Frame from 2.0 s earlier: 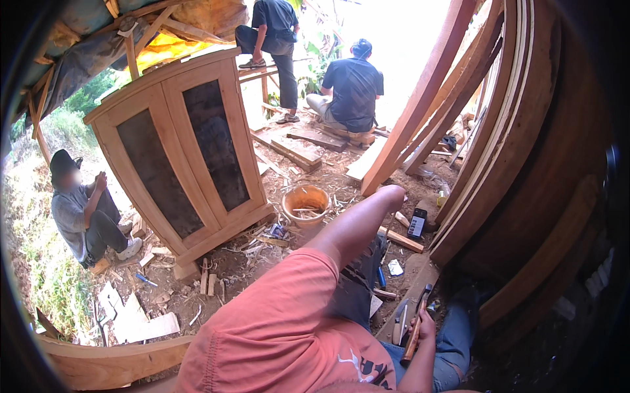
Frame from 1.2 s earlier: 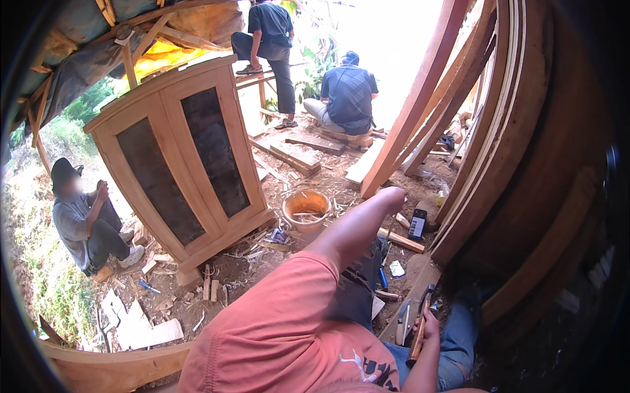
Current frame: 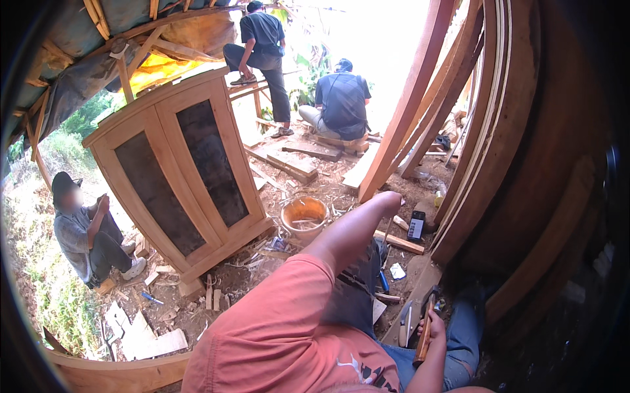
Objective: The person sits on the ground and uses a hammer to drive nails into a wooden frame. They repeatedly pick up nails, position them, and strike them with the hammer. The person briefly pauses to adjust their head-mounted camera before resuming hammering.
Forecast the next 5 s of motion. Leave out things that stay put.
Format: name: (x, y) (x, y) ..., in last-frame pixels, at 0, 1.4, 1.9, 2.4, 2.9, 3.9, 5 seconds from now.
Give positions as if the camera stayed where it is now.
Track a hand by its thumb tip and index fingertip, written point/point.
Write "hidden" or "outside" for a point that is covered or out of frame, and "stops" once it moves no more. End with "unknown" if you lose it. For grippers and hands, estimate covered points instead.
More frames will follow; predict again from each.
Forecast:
thin wooden stick: (386, 231) (394, 233) (388, 233) (392, 234) (396, 238) (426, 283) (427, 287)
left hand: (391, 214)/(388, 213) (392, 218)/(392, 217) (385, 216)/(387, 214) (389, 218)/(392, 219) (397, 222)/(398, 219) (430, 273)/(430, 269) (429, 276)/(429, 272)
right hand: (431, 312)/(426, 314) (429, 311)/(425, 309) (427, 311)/(423, 307) (427, 310)/(423, 307) (426, 312)/(421, 311) (441, 307)/(435, 303) (435, 301)/(429, 300)

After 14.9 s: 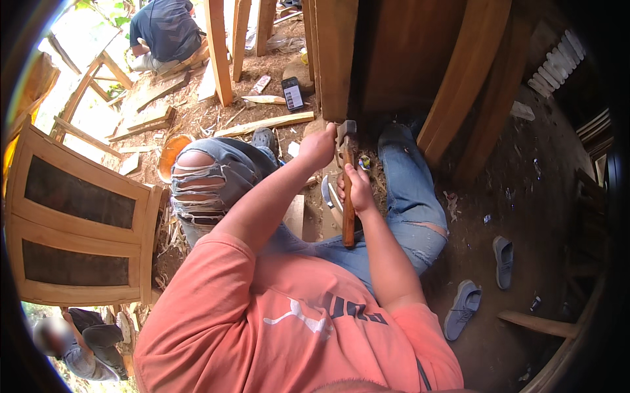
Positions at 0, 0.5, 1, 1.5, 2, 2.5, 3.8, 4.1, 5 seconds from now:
hammer with wooden handle: (348, 184) (350, 195) (350, 183) (351, 186) (351, 189) (356, 182) (358, 188) (364, 189) (358, 191)
thin wooden stick: (337, 155) (337, 151) (335, 154) (337, 155) (338, 153) (340, 153) (233, 108) (255, 105) (235, 61)
left hand: (329, 142)/(328, 135) (331, 140)/(330, 134) (330, 139)/(329, 134) (329, 141)/(330, 135) (332, 141)/(332, 135) (332, 142)/(333, 136) (229, 97)/(231, 89) (247, 88)/(242, 82) (215, 48)/(207, 48)
right hand: (347, 166)/(342, 168) (347, 168)/(342, 175) (353, 163)/(345, 166) (354, 164)/(343, 164) (351, 167)/(342, 166) (355, 163)/(346, 161) (358, 166)/(351, 170) (362, 165)/(355, 170) (355, 170)/(352, 175)

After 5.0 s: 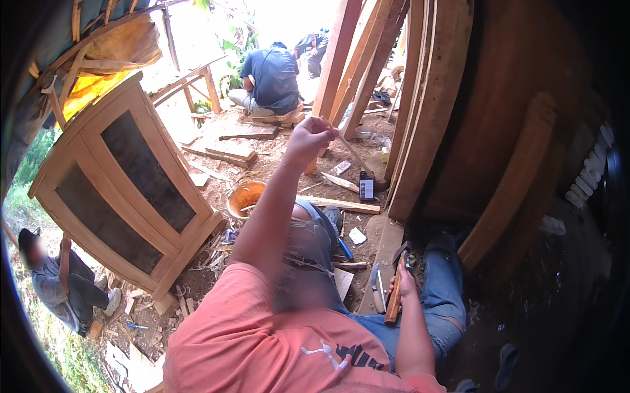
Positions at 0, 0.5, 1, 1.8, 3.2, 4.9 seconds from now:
hammer with wooden handle: (398, 283) (398, 285) (398, 285) (398, 284) (399, 290) (387, 310)
thin wooden stick: (348, 148) (354, 208) (367, 215) (367, 208) (390, 243) (391, 274)
left hand: (338, 132)/(330, 128) (350, 172)/(350, 164) (363, 184)/(364, 175) (367, 186)/(366, 184) (397, 227)/(397, 221) (390, 267)/(394, 264)
right hand: (401, 265)/(397, 269) (395, 270)/(397, 274) (393, 270)/(396, 274) (394, 271)/(397, 274) (400, 279)/(407, 277) (386, 277)/(387, 276)

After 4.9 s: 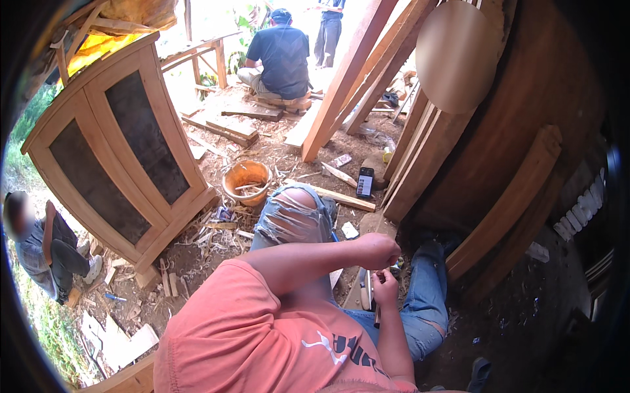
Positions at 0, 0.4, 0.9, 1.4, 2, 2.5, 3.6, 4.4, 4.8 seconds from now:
thin wooden stick: (381, 273) (380, 276) (384, 276) (387, 278) (388, 277) hidden (373, 261) stops
left hand: (383, 265)/(387, 263) (382, 270)/(390, 262) (373, 282)/(384, 279) (372, 293)/(384, 284) (376, 286)/(387, 279) (371, 290)/(382, 282) (359, 271)/(361, 265) (363, 274)/(363, 268) (362, 269)/(363, 265)
right hand: (374, 275)/(375, 274) (373, 275)/(375, 273) (379, 271)/(381, 270) (377, 273)/(381, 272) (375, 275)/(381, 272) (377, 276)/(380, 271) (368, 259)/(368, 255) (363, 260)/(364, 253) (359, 261)/(359, 255)

